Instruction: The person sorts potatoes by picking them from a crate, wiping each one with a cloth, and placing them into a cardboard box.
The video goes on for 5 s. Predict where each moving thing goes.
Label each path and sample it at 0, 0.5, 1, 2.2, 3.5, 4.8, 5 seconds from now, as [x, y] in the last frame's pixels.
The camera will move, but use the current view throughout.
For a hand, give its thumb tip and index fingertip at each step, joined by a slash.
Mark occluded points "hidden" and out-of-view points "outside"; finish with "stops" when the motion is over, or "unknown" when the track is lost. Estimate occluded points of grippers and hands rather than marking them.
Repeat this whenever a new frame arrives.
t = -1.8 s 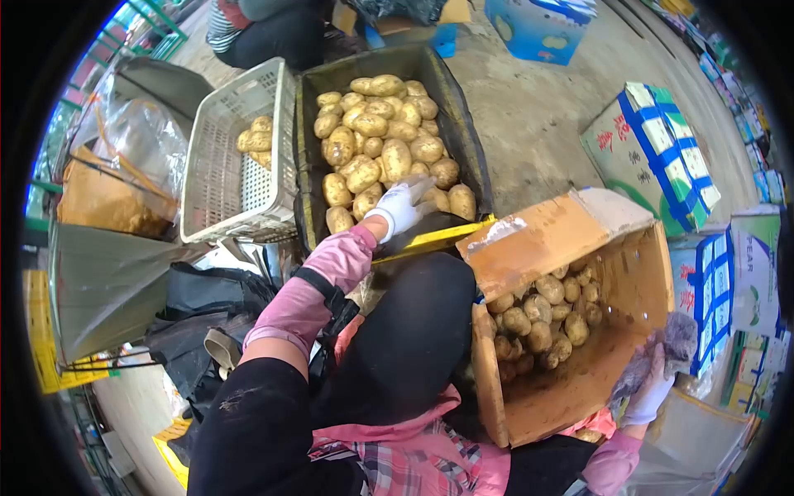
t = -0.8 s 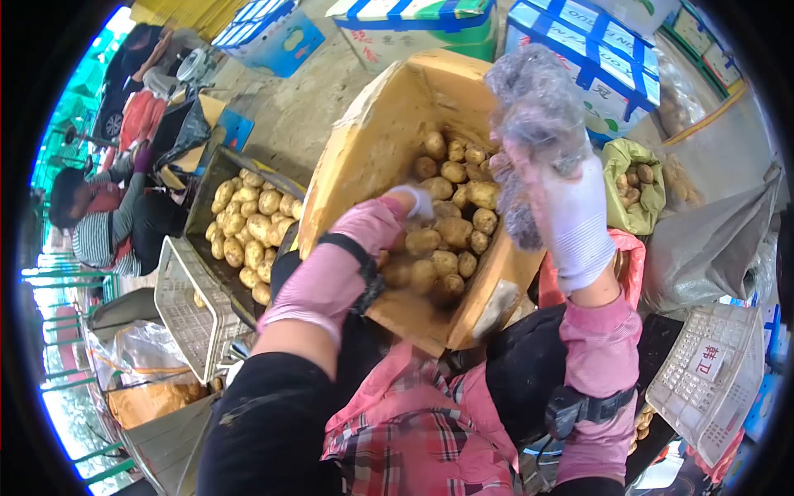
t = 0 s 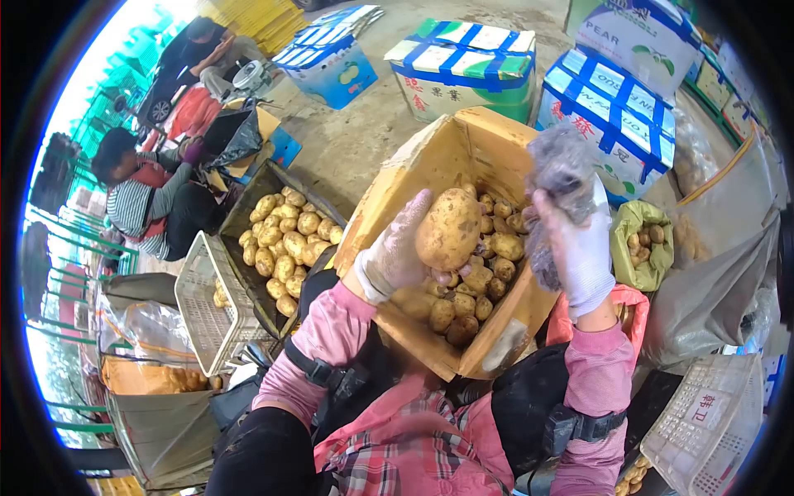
grey-purple cloth: [558, 180] [499, 210] [513, 213] [486, 221] [509, 204] [560, 224] [564, 224]
large oval potato: [448, 229] [451, 255] [458, 223] [318, 238] hidden hidden hidden
left hand: [420, 188]/[471, 207] [429, 235]/[445, 219] [432, 240]/[434, 204] [314, 243]/[306, 219] [349, 188]/[350, 175] [428, 275]/[422, 278] [432, 275]/[423, 276]
right hand: [533, 201]/[539, 175] [474, 232]/[474, 215] [484, 258]/[495, 223] [490, 203]/[490, 194] [525, 225]/[506, 199] [562, 244]/[562, 223] [565, 249]/[570, 225]

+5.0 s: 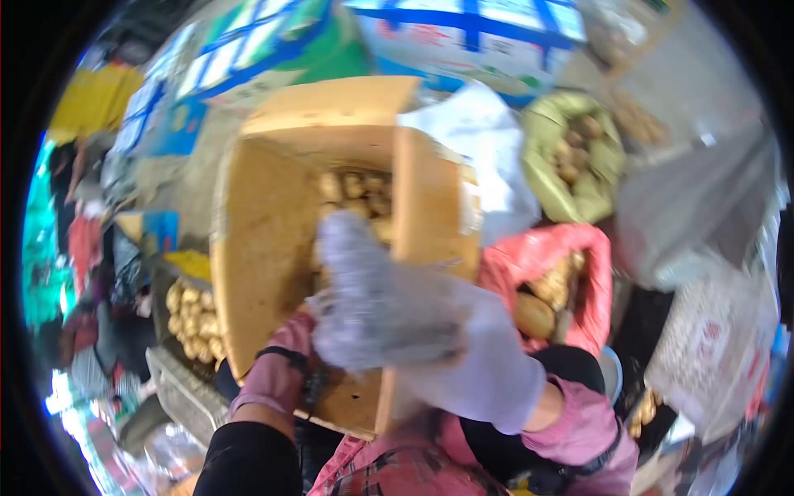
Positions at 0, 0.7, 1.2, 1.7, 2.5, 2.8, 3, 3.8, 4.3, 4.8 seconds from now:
grey-purple cloth: [366, 300] [386, 267] [325, 283] [331, 280] [726, 246] [633, 205] [530, 179] [200, 365] [205, 344] [216, 369]
rounded potato: hidden hidden hidden hidden hidden hidden hidden [201, 375] [217, 442] [217, 376]
left hand: [334, 297]/[330, 297] [360, 271]/[364, 276] [346, 294]/[342, 289] [328, 296]/[326, 289] [535, 97]/[521, 96] [286, 234]/[293, 227] [331, 271]/[328, 267] [216, 408]/[192, 338] [250, 477]/[185, 401] [187, 366]/[203, 350]
right hand: [379, 354]/[383, 290] [398, 313]/[408, 261] [333, 335]/[334, 276] [349, 326]/[346, 265] [725, 245]/[738, 231] [629, 236]/[633, 186] [530, 230]/[524, 188] [224, 408]/[205, 345] [212, 364]/[211, 340] [230, 386]/[210, 363]

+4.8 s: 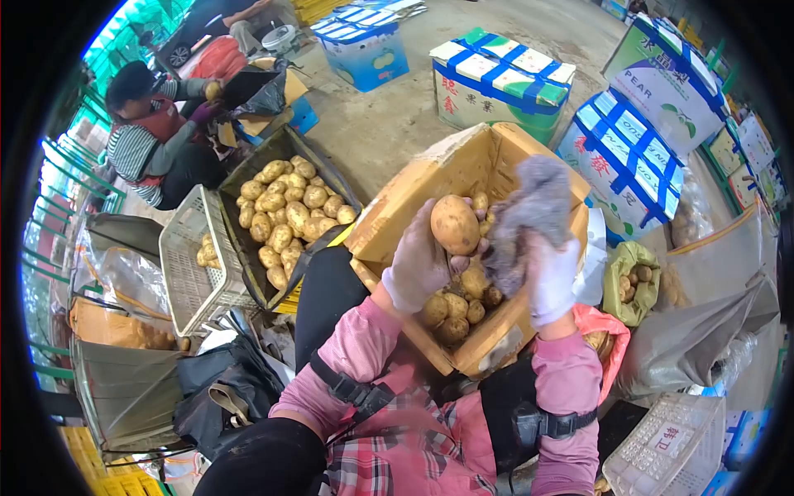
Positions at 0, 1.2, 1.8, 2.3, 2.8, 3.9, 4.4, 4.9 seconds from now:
grey-purple cloth: [531, 213] [484, 218] [485, 211] [503, 216] [517, 225] [611, 218] [562, 216] [529, 205]
rounded potato: [454, 224] [263, 247] hidden hidden hidden hidden hidden hidden
large oval potato: hidden hidden hidden hidden hidden hidden [495, 233] [470, 250]
left hand: [429, 199]/[470, 202] [273, 244]/[259, 244] [299, 240]/[287, 228] [310, 242]/[297, 233] [309, 311]/[312, 300] [482, 275]/[483, 276] [490, 217]/[516, 230] [442, 220]/[495, 235]
right hand: [522, 228]/[521, 209] [481, 227]/[484, 217] [481, 228]/[484, 215] [502, 230]/[503, 216] [513, 237]/[514, 225] [595, 233]/[604, 217] [545, 241]/[561, 205] [519, 217]/[510, 209]

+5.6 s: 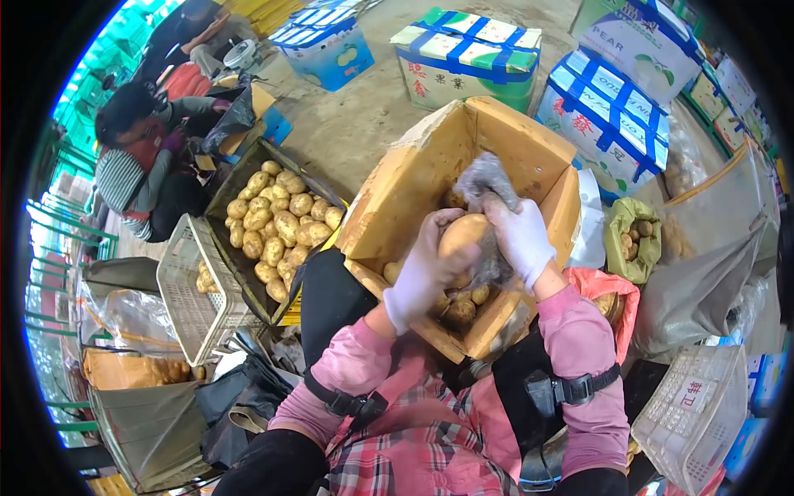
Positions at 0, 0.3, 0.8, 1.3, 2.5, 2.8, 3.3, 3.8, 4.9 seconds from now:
grey-purple cloth: [486, 192] [478, 195] [462, 201] [441, 204] [628, 206] [631, 205] [579, 175] [499, 167] [472, 175]
large oval potato: [463, 243] [415, 238] [321, 244] [285, 195] hidden hidden hidden hidden hidden
large elongated potato: hidden hidden hidden hidden hidden hidden [486, 200] [477, 247] [452, 236]
left hand: [463, 235]/[461, 216] [384, 218]/[430, 217] [284, 224]/[336, 214] [293, 194]/[275, 191] [474, 223]/[463, 215] [472, 228]/[458, 219] [494, 169]/[498, 188] [465, 202]/[496, 205] [449, 222]/[460, 199]
right hand: [483, 202]/[485, 214] [470, 226]/[464, 213] [464, 201]/[463, 195] [444, 212]/[438, 195] [619, 232]/[623, 219] [627, 227]/[627, 222] [564, 190]/[567, 168] [497, 191]/[494, 182] [472, 210]/[474, 185]

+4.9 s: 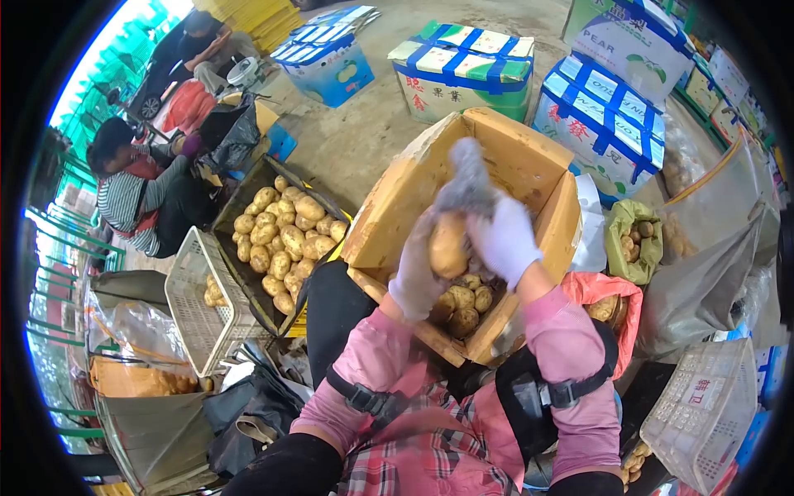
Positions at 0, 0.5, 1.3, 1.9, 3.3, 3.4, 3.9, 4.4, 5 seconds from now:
grey-purple cloth: [466, 184] [490, 175] [501, 203] [570, 242] [617, 177] [624, 183] [609, 203] [606, 198] [401, 211]
large elongated potato: [449, 243] [458, 247] [440, 211] [528, 235] hidden hidden hidden hidden hidden
left hand: [445, 229]/[455, 208] [440, 233]/[458, 216] [409, 220]/[422, 190] [455, 259]/[462, 234] [463, 215]/[449, 204] [460, 220]/[447, 207] [489, 206]/[484, 199] [484, 225]/[464, 216] [402, 262]/[417, 224]
right hand: [467, 217]/[469, 193] [482, 206]/[477, 198] [463, 233]/[471, 182] [500, 267]/[528, 228] [629, 173]/[612, 170] [633, 180]/[619, 180] [601, 213]/[602, 192] [598, 210]/[600, 198] [400, 239]/[400, 201]

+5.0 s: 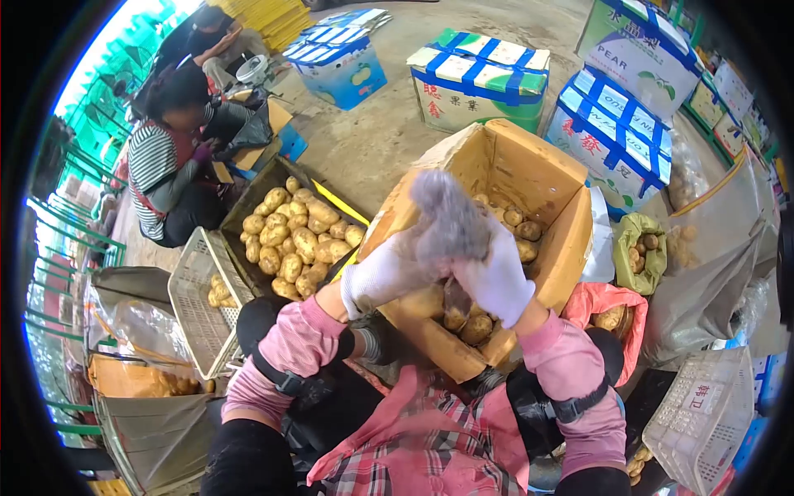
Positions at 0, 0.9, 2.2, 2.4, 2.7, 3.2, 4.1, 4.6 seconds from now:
grey-purple cloth: [447, 223] [492, 182] [489, 272] [402, 287] [514, 248] [520, 261] [568, 335] outside
smooth yellow potato: hidden [392, 252] [414, 276] [418, 279] [423, 283] [414, 289] [530, 343] hidden
left hand: [448, 273]/[457, 235] [408, 246]/[406, 207] [396, 263]/[428, 241] [416, 272]/[439, 243] [441, 302]/[452, 258] [395, 256]/[444, 266] [492, 331]/[508, 309] [435, 355]/[443, 339]
right hand: [446, 251]/[446, 213] [459, 202]/[472, 176] [436, 286]/[434, 249] [395, 310]/[413, 253] [475, 266]/[478, 239] [495, 263]/[490, 243] [562, 350]/[558, 337] [665, 493]/[658, 482]

